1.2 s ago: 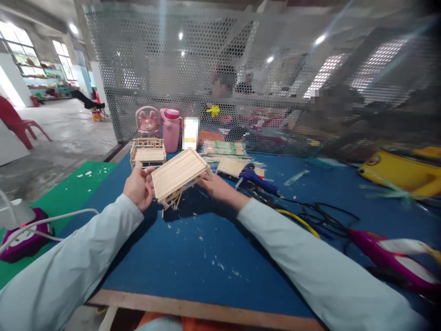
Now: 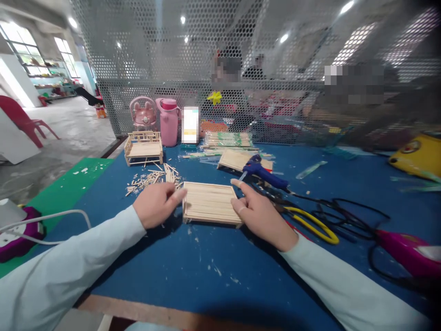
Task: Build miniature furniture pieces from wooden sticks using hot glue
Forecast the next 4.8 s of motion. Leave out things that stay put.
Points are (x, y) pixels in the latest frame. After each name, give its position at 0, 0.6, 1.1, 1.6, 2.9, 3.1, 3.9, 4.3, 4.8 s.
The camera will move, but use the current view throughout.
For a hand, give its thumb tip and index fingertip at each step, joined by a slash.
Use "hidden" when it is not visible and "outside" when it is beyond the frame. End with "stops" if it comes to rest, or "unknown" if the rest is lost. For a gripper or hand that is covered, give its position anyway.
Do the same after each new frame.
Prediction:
left hand: (186, 190)/(175, 202) (185, 203)/(170, 211) (192, 219)/(172, 223) (171, 217)/(166, 225) (185, 213)/(175, 224) (192, 220)/(180, 232) (179, 188)/(178, 182) (186, 181)/(183, 189) (186, 185)/(185, 187)
right hand: (233, 198)/(228, 182) (233, 198)/(228, 182) (232, 197)/(227, 181) (232, 197)/(228, 180) (231, 196)/(227, 180) (231, 195)/(227, 180) (232, 189)/(229, 176) stops

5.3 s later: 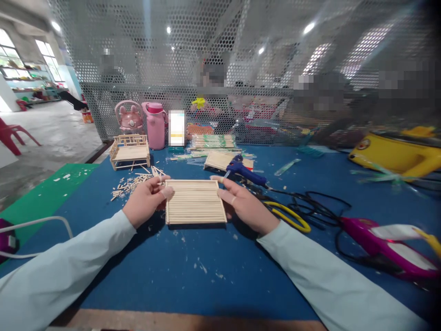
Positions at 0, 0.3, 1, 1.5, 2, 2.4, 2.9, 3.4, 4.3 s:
wooden stick platform with short legs: (195, 201) (195, 193) (197, 190) (199, 177) (202, 182) (201, 207) (200, 201) (200, 200) (195, 199)
left hand: (175, 187)/(173, 180) (171, 188)/(171, 173) (173, 193)/(174, 183) (169, 188)/(171, 185) (168, 188)/(168, 180) (176, 190)/(173, 185) (175, 195)/(160, 212) (154, 173)/(153, 186) (189, 215)/(185, 185)
right hand: (215, 191)/(208, 179) (218, 192)/(215, 169) (219, 194)/(218, 173) (226, 190)/(225, 176) (227, 188)/(235, 167) (215, 196)/(215, 187) (215, 193)/(217, 186) (214, 193)/(216, 186) (206, 205)/(209, 186)

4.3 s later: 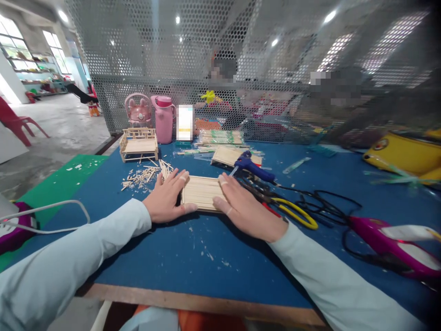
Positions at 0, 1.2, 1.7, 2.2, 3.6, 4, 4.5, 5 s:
scissors with red and yellow handles: (274, 204) (270, 207) (274, 205) (291, 213) (259, 182) (252, 186) (285, 209) (259, 216)
short wooden stick: hidden hidden hidden hidden (177, 211) (178, 213) (169, 163) (185, 187)
short wooden stick: hidden hidden hidden hidden hidden hidden (174, 162) (190, 187)
left hand: (197, 207)/(193, 178) (165, 176)/(166, 178) (169, 185)/(170, 185) (160, 178)/(164, 180) (178, 213)/(168, 223) (179, 224)/(169, 236) (178, 164)/(178, 175) (195, 187)/(196, 196)
right hand: (214, 199)/(217, 181) (268, 195)/(281, 205) (277, 211)/(275, 195) (272, 218)/(277, 200) (248, 182)/(240, 179) (236, 186)/(236, 183) (274, 215)/(290, 216) (259, 212)/(253, 213)

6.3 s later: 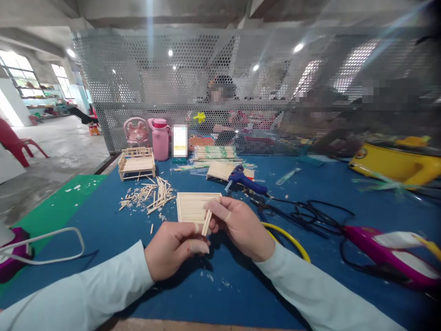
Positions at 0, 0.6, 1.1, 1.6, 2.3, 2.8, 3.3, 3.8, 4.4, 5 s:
short wooden stick: (205, 222) (201, 232) (195, 219) (188, 212) (181, 219) (184, 217) (185, 211) (182, 217) (182, 212) (180, 222)
short wooden stick: (208, 223) (204, 232) (198, 220) (191, 212) (189, 210) (188, 208) (208, 195) (190, 208) (235, 178) (243, 219)
left hand: (209, 246)/(210, 245) (211, 256)/(211, 240) (207, 231)/(195, 199) (173, 205)/(180, 191) (177, 228)/(181, 222) (182, 225)/(182, 226) (183, 223)/(182, 227) (181, 231)/(181, 228) (182, 224)/(180, 229) (181, 227)/(178, 231)
right hand: (205, 201)/(209, 215) (200, 212)/(208, 224) (202, 209)/(192, 212) (188, 205)/(191, 214) (185, 209)/(189, 219) (184, 211)/(189, 221) (203, 195)/(199, 198) (181, 212)/(195, 224) (228, 182)/(233, 183) (240, 212)/(233, 218)

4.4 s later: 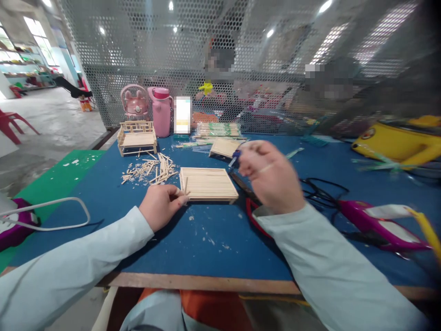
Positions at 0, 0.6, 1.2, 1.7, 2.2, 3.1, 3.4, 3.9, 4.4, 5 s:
short wooden stick: (185, 186) (183, 195) (184, 195) (181, 194) (183, 188) (182, 190) (189, 194) (192, 194) (195, 193) (190, 200)
short wooden stick: (244, 151) (246, 192) (240, 192) (255, 152) (267, 158) (205, 182) (207, 188) (203, 190) (206, 186) (196, 190)
left hand: (185, 197)/(182, 202) (184, 199)/(181, 203) (185, 199)/(182, 203) (183, 198)/(178, 200) (191, 208)/(184, 205) (187, 202)/(186, 183) (192, 203)/(192, 188) (199, 204)/(199, 190) (196, 201)/(197, 186) (193, 205)/(190, 202)
right hand: (237, 155)/(241, 156) (244, 185)/(236, 192) (235, 189)/(234, 200) (249, 146)/(245, 162) (253, 154)/(251, 162) (202, 165)/(206, 183) (202, 172)/(204, 188) (202, 171)/(203, 188) (210, 173)/(210, 188) (192, 184)/(197, 198)

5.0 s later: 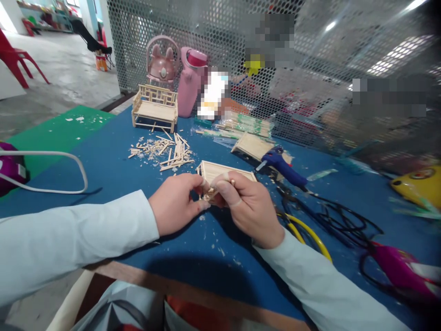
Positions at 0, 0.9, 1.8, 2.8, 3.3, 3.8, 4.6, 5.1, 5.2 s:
short wooden stick: (205, 196) hidden (199, 180) (199, 179) (198, 178) (200, 174) stops
short wooden stick: (219, 188) (218, 182) (266, 196) (270, 198) (262, 196) (266, 194) (258, 195) stops
left hand: (207, 203)/(205, 199) (210, 203)/(205, 202) (197, 181)/(193, 181) (201, 181)/(195, 181) (200, 181)/(194, 181) (199, 184)/(195, 186) stops
right hand: (217, 181)/(216, 197) (212, 182)/(217, 201) (271, 180)/(262, 200) (267, 197)/(259, 203) (260, 195)/(253, 203) (261, 193)/(254, 203) (257, 194)/(251, 204) (256, 194)/(250, 201) (255, 195)/(249, 200)

